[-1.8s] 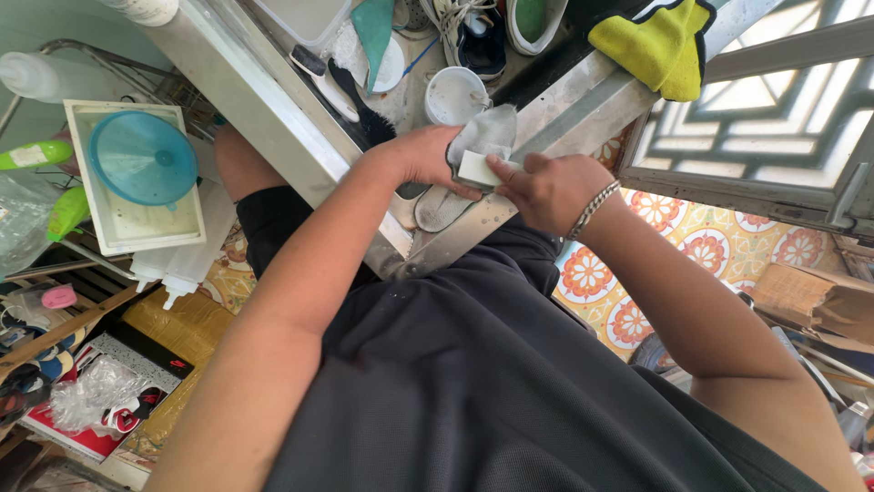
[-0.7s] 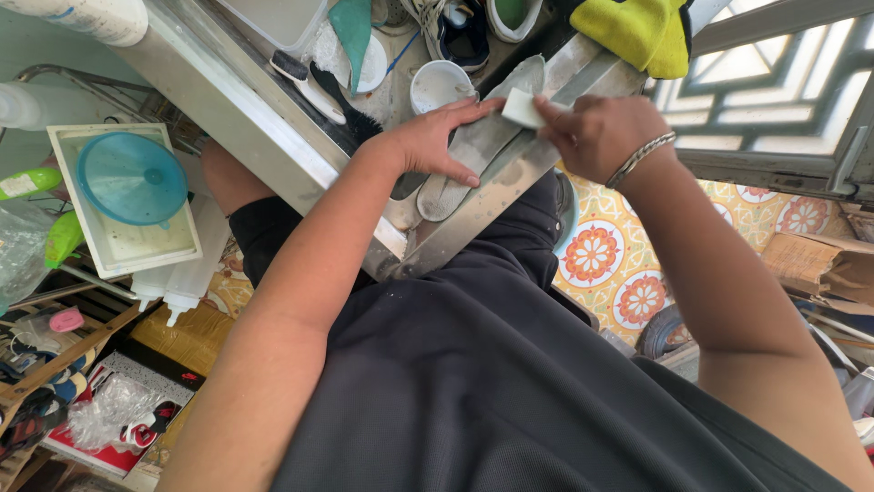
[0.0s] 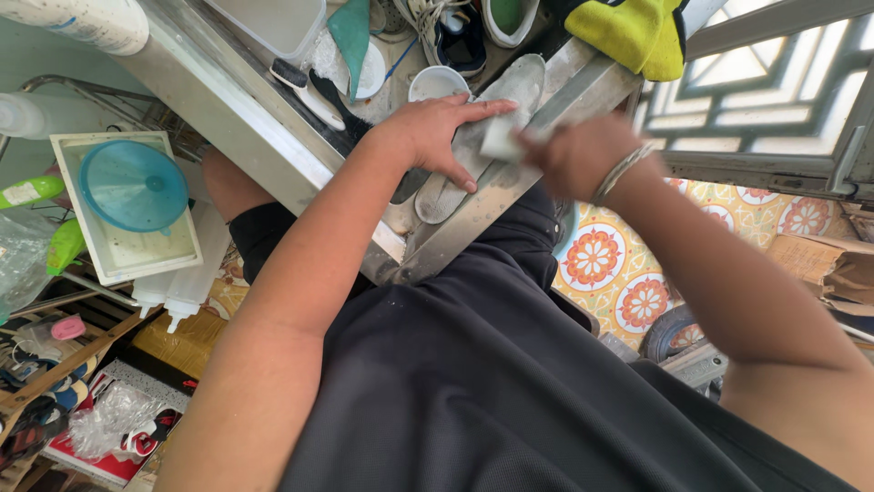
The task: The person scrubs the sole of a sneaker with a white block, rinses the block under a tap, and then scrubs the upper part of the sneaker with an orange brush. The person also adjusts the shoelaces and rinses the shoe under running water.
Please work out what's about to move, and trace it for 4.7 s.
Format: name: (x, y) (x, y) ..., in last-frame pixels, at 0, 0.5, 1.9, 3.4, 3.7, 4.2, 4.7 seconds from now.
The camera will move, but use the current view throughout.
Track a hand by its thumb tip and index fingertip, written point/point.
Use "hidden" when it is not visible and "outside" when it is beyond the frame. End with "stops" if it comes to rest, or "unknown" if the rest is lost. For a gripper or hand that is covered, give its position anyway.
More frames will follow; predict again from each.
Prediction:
grey shoe insole: (478, 139) (477, 142) (478, 133) (475, 137) (463, 151) (456, 141) (373, 139)
white scrub brush with grey bristles: (513, 144) (524, 127) (494, 155) (488, 157) (489, 156) (565, 119) (474, 88)
left hand: (464, 195)/(510, 101) (466, 200)/(514, 95) (457, 196)/(513, 90) (459, 199)/(505, 91) (460, 196)/(493, 90) (456, 118)/(453, 73) (323, 135)/(271, 95)
right hand: (536, 170)/(524, 142) (543, 160)/(528, 119) (526, 178)/(494, 155) (522, 180)/(488, 151) (506, 179)/(487, 149) (520, 161)/(532, 158) (453, 162)/(462, 114)

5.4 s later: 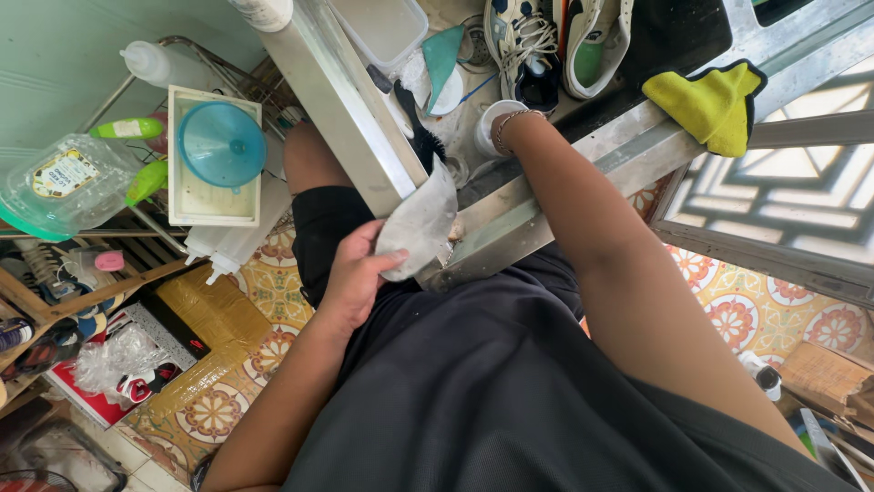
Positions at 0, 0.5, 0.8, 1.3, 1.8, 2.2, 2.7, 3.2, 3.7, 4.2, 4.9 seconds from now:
grey shoe insole: (421, 221) (524, 195) (567, 183) (572, 174) (567, 164) (568, 165) (573, 161) (572, 167) (571, 162) (565, 166) (559, 163)
white scrub brush with grey bristles: (577, 106) (586, 96) (642, 104) (608, 146) (631, 149) (616, 161) (575, 190) (616, 162) (581, 176) (565, 188) (552, 193)
left hand: (404, 254)/(404, 222) (510, 217)/(527, 168) (515, 218)/(526, 179) (536, 207)/(564, 158) (535, 204)/(592, 143) (530, 207)/(611, 140) (523, 204)/(621, 134) (523, 208)/(621, 138) (523, 208)/(622, 137) (524, 217)/(589, 146) (514, 220)/(595, 145)
right hand: (487, 139)/(498, 133) (602, 117)/(597, 91) (648, 142)/(648, 102) (620, 165)/(604, 142) (635, 168)/(636, 145) (625, 178)/(624, 157) (595, 205)/(586, 182) (627, 182)/(613, 160) (602, 196)/(583, 180) (582, 198)/(566, 181) (580, 201)/(562, 190)

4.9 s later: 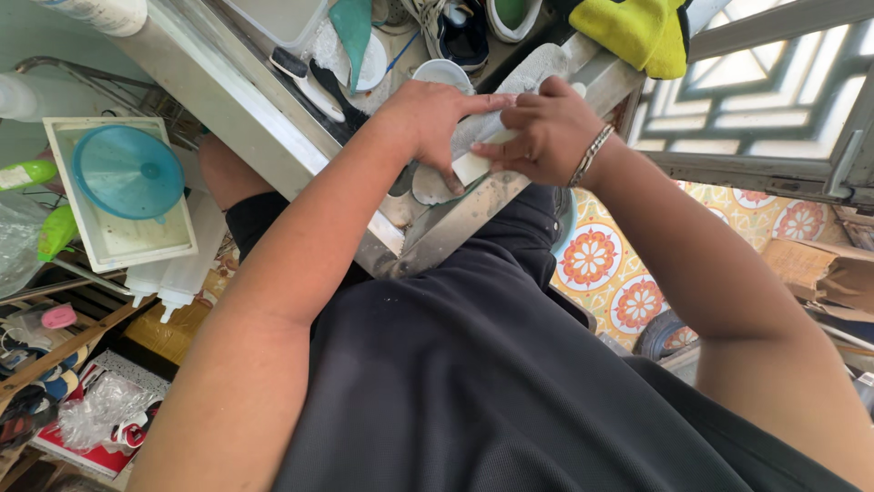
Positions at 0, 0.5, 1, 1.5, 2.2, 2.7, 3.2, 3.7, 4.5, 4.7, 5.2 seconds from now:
grey shoe insole: (483, 126) (485, 132) (485, 127) (481, 133) (481, 134) (486, 132) (504, 112) (502, 111) (495, 124) stops
white scrub brush with grey bristles: (483, 160) (526, 117) (498, 138) (508, 133) (505, 133) (539, 106) (536, 101) (510, 142) (540, 105) (510, 143) (513, 135)
left hand: (451, 197)/(516, 99) (448, 195)/(513, 102) (451, 194)/(517, 96) (448, 194)/(511, 100) (444, 194)/(510, 99) (452, 187)/(505, 97) (482, 169)/(507, 96) (480, 176)/(500, 97) (480, 179)/(521, 95) (479, 178)/(526, 92) (478, 177)/(533, 86)
right hand: (514, 162)/(493, 154) (544, 130)/(523, 113) (526, 147)/(510, 146) (534, 135)/(518, 132) (532, 141)/(511, 126) (551, 124)/(547, 105) (548, 119)/(544, 97) (531, 157)/(518, 134) (545, 133)/(537, 115) (533, 156)/(520, 134) (531, 160)/(515, 136)

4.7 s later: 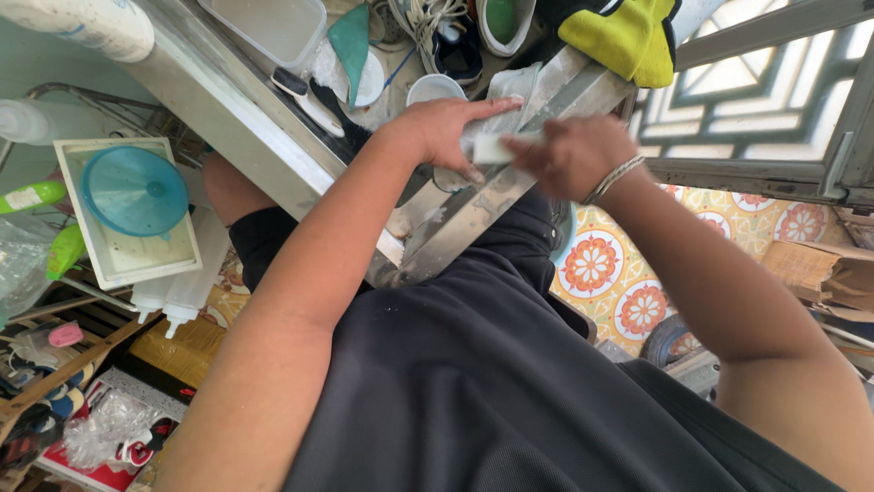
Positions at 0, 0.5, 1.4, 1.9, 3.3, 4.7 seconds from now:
white scrub brush with grey bristles: (503, 149) (505, 141) (493, 152) (521, 120) (524, 115) (535, 88)
right hand: (525, 161)/(512, 141) (523, 165)/(507, 143) (514, 168)/(499, 146) (524, 157)/(517, 132) (531, 147)/(519, 120) (554, 119)/(537, 97)

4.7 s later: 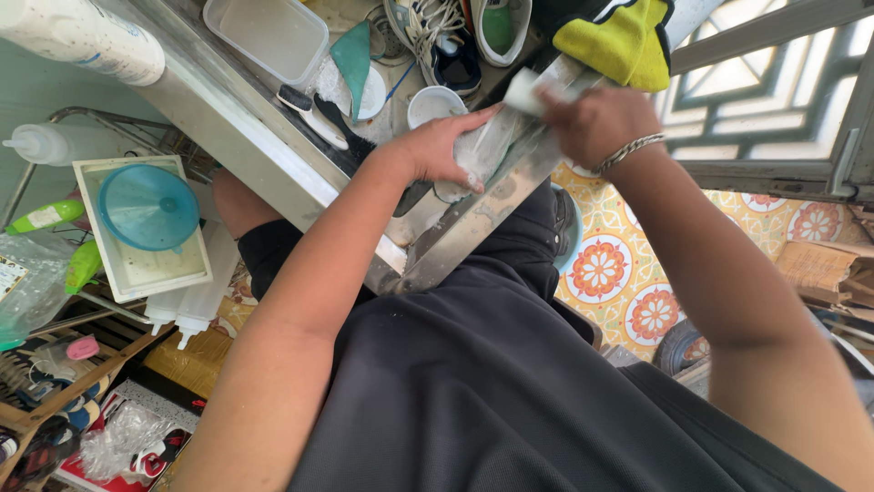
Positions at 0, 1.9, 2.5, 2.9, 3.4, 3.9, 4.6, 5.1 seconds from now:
grey shoe insole: (486, 144) outside outside outside outside outside outside outside
white scrub brush with grey bristles: (535, 94) outside outside outside outside outside outside outside
left hand: (474, 193)/(503, 99) outside outside outside outside outside outside outside
right hand: (554, 125)/(537, 104) outside outside outside outside outside outside outside

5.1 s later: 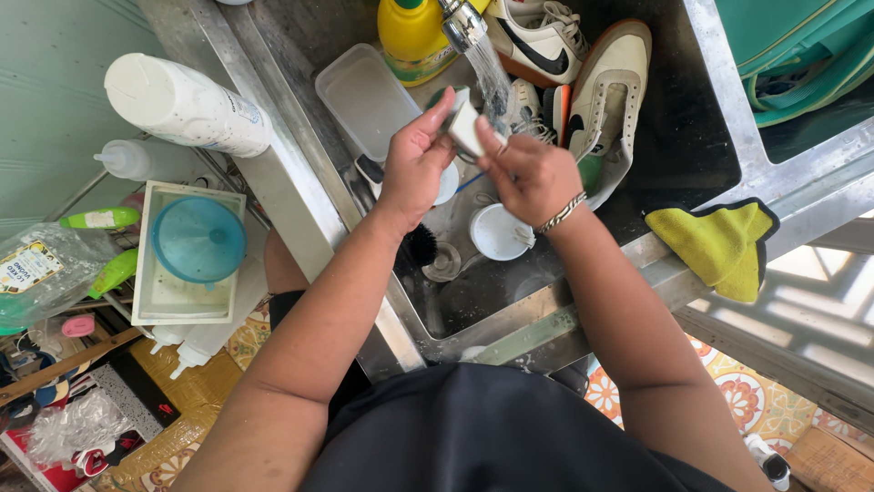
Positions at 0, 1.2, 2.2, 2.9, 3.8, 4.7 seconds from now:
grey shoe insole: (451, 126) (454, 134) (464, 130) (477, 145) stops
white scrub brush with grey bristles: (475, 134) (479, 127) hidden (504, 141) (497, 148) (515, 135)
left hand: (453, 133)/(453, 90) (459, 151)/(462, 97) (466, 148)/(470, 99) (487, 157)/(493, 109) (477, 171)/(492, 111) (477, 166)/(488, 117)
right hand: (485, 163)/(478, 125) (488, 151)/(487, 115) (500, 250)/(511, 242) (512, 165)/(509, 136) (506, 178)/(506, 140) (515, 169)/(516, 129)

